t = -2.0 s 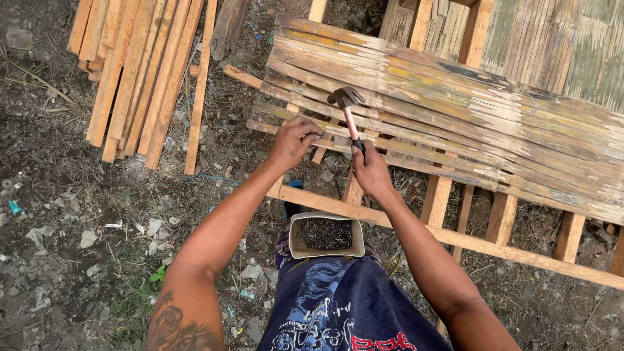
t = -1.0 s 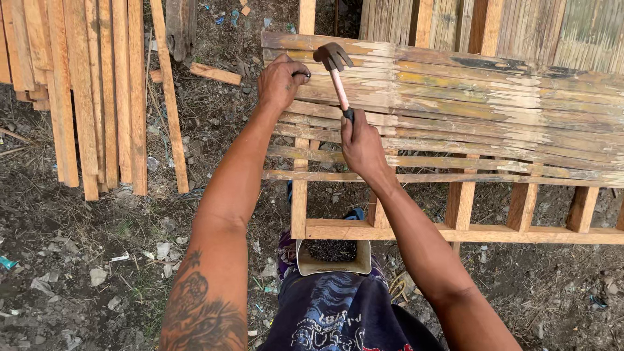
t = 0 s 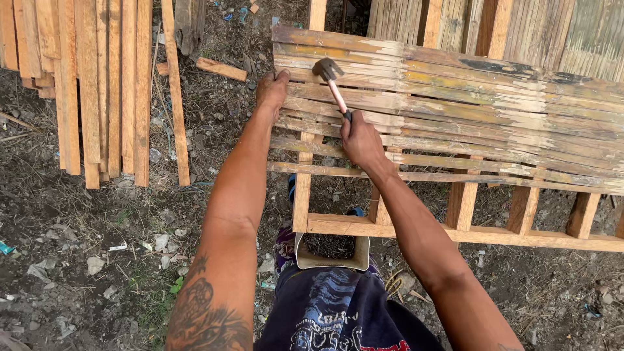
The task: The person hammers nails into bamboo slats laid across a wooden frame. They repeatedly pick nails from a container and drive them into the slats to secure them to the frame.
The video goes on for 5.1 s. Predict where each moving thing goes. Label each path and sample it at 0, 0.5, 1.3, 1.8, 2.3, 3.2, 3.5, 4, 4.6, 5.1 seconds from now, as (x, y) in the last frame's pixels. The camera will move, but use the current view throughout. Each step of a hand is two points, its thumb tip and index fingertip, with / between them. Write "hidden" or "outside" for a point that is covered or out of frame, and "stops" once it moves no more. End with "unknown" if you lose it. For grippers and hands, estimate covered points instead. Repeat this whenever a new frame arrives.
claw hammer with pink handle: (336, 92) (344, 60) (401, 143) (483, 211) (505, 236) (528, 177) (550, 157) (528, 153) (570, 170) (562, 163)
panel of split bamboo slats: (453, 113) (452, 119) (514, 139) stops
left hand: (286, 75)/(275, 75) (287, 73)/(279, 71) (331, 116)/(332, 109) (385, 262)/(380, 260) (406, 268)/(406, 263) (513, 117)/(515, 114) (502, 122)/(505, 117) (496, 124)/(499, 108) (486, 132)/(488, 109) (482, 132)/(479, 117)
right hand: (343, 118)/(348, 126) (349, 100)/(352, 101) (399, 169)/(395, 174) (478, 238)/(474, 237) (497, 257)/(491, 262) (518, 201)/(509, 205) (541, 177)/(534, 178) (520, 175)/(512, 180) (546, 199)/(534, 196) (556, 170)/(550, 166)

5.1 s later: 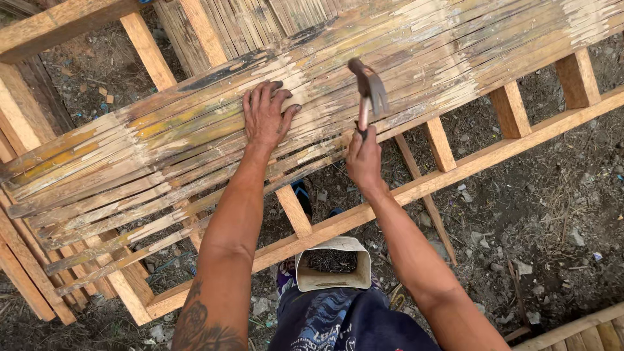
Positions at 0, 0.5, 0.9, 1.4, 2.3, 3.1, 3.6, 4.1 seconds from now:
claw hammer with pink handle: (366, 102) (354, 78) (351, 86) (352, 138) (364, 148) (369, 99) (371, 86) (335, 113)
left hand: (297, 107)/(287, 95) (298, 109)/(289, 98) (297, 109)/(287, 98) (333, 213)/(334, 212) (339, 238)/(339, 236) (329, 80)/(326, 75) (328, 85)/(324, 80) (257, 139)/(248, 119)
right hand: (359, 116)/(364, 109) (356, 113)/(361, 118) (355, 114)/(361, 120) (361, 167)/(365, 167) (368, 176)/(371, 177) (376, 136)/(378, 138) (365, 122)/(370, 123) (337, 148)/(341, 141)

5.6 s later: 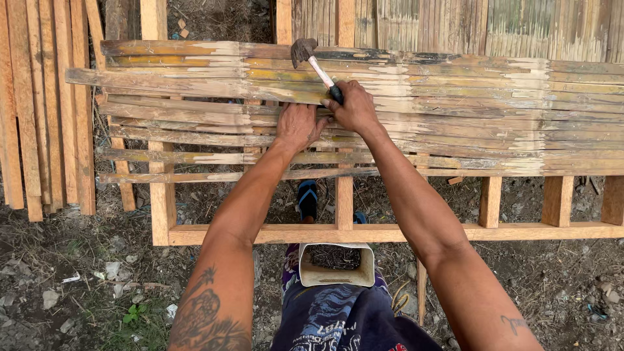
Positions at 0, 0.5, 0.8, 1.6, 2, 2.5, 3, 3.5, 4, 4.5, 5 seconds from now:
claw hammer with pink handle: (319, 70) (318, 67) (335, 68) (350, 92) (435, 89) (459, 104) (462, 117) (472, 149) (484, 137) (473, 121) (454, 123)
panel of split bamboo slats: (366, 112) (375, 113) (373, 120) (382, 108) (377, 108) (408, 107) stops
left hand: (328, 119)/(313, 99) (335, 139)/(318, 106) (321, 140)/(315, 101) (324, 130)/(316, 103) (379, 133)/(367, 102) (381, 134)/(379, 103) (377, 133)/(376, 106) (377, 132)/(379, 106) (372, 126)/(372, 99) (370, 126)/(370, 98) (379, 138)/(381, 107)
right hand: (325, 102)/(335, 94) (326, 98)/(336, 94) (342, 100)/(352, 94) (353, 122)/(362, 111) (428, 126)/(432, 116) (452, 136)/(458, 127) (444, 153)/(451, 145) (447, 150)/(448, 152) (452, 143)/(454, 141) (445, 147)/(450, 142) (444, 149)/(445, 151)

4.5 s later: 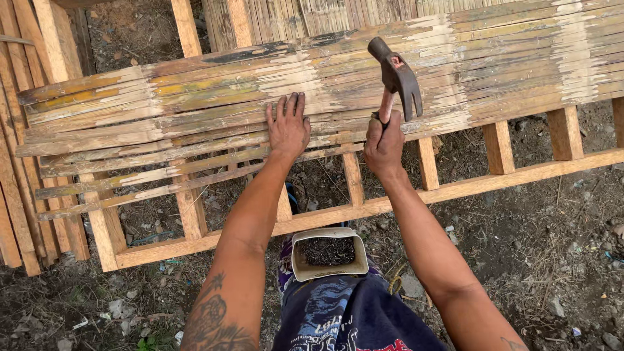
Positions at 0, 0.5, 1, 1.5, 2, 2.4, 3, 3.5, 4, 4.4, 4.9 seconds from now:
claw hammer with pink handle: (390, 94) (380, 99) (378, 163) (384, 164) (380, 141) (381, 110) (363, 110) (350, 127) (320, 88) (333, 87) (396, 98)
panel of split bamboo slats: (327, 94) (327, 94) (327, 94) (327, 94) (327, 94) (327, 94) (327, 94) (327, 94) (309, 115) (302, 111) (331, 102)
left hand: (305, 121)/(299, 95) (314, 131)/(308, 100) (342, 243)/(339, 244) (355, 239)/(353, 238) (345, 132)/(347, 126) (336, 98)/(335, 92) (332, 105)/(333, 100) (290, 121)/(279, 110) (281, 125)/(275, 122) (282, 135)/(278, 129) (320, 119)/(319, 113)
right hand: (371, 124)/(377, 118) (377, 126)/(381, 129) (379, 181)/(384, 182) (386, 185)/(390, 187) (382, 164)/(384, 164) (381, 141)/(381, 134) (364, 134)/(370, 137) (352, 144)/(358, 141) (334, 107)/(340, 107) (349, 110)/(358, 113) (392, 139)/(392, 136)

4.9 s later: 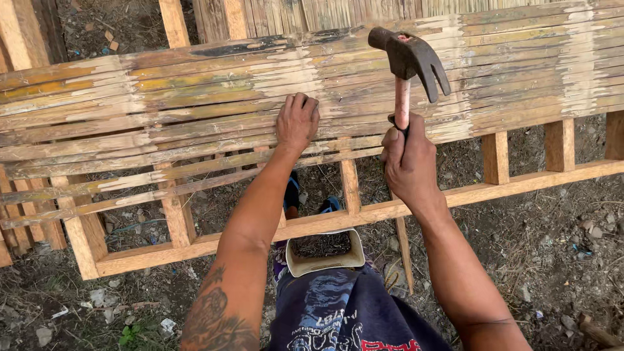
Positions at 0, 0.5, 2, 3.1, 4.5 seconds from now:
claw hammer with pink handle: (403, 90) (402, 102) (361, 110) (376, 162) (378, 103)
left hand: (316, 110)/(315, 103) (312, 112)/(313, 105) (308, 108)/(311, 101) (335, 227)/(334, 227) (336, 95)/(337, 88)
right hand: (396, 135)/(396, 132) (381, 133)/(384, 129) (364, 128)/(372, 129) (379, 183)/(383, 185) (378, 129)/(382, 126)

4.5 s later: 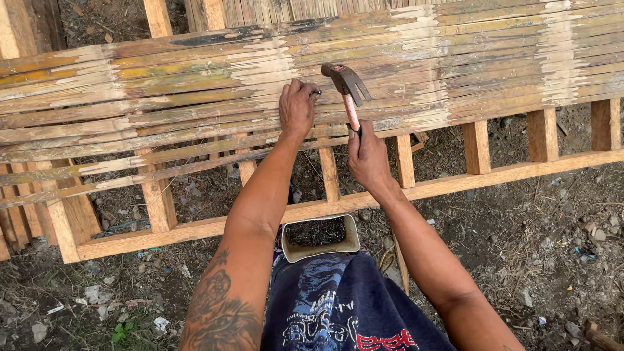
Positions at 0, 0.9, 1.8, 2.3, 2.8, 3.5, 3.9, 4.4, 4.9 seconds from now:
claw hammer with pink handle: (350, 104) (342, 104) (215, 100) (211, 93) (216, 97) (269, 121) (152, 130) (73, 119) (156, 112)
panel of split bamboo slats: (312, 83) (312, 83) (253, 92) (215, 93) (217, 93) (237, 96) (206, 95) (170, 100) (179, 101)
left hand: (316, 97)/(316, 90) (315, 97)/(315, 92) (234, 147)/(223, 122) (227, 138)/(213, 113) (210, 148)/(206, 126) (191, 128)/(180, 111) (71, 140)/(35, 133) (43, 139)/(41, 139) (29, 149)/(15, 145)
right hand: (351, 131)/(355, 128) (346, 130)/(351, 134) (239, 116)/(234, 102) (234, 109)/(231, 97) (226, 122)/(232, 117) (254, 124)/(255, 118) (157, 152)/(156, 137) (88, 143)/(79, 118) (159, 134)/(162, 112)

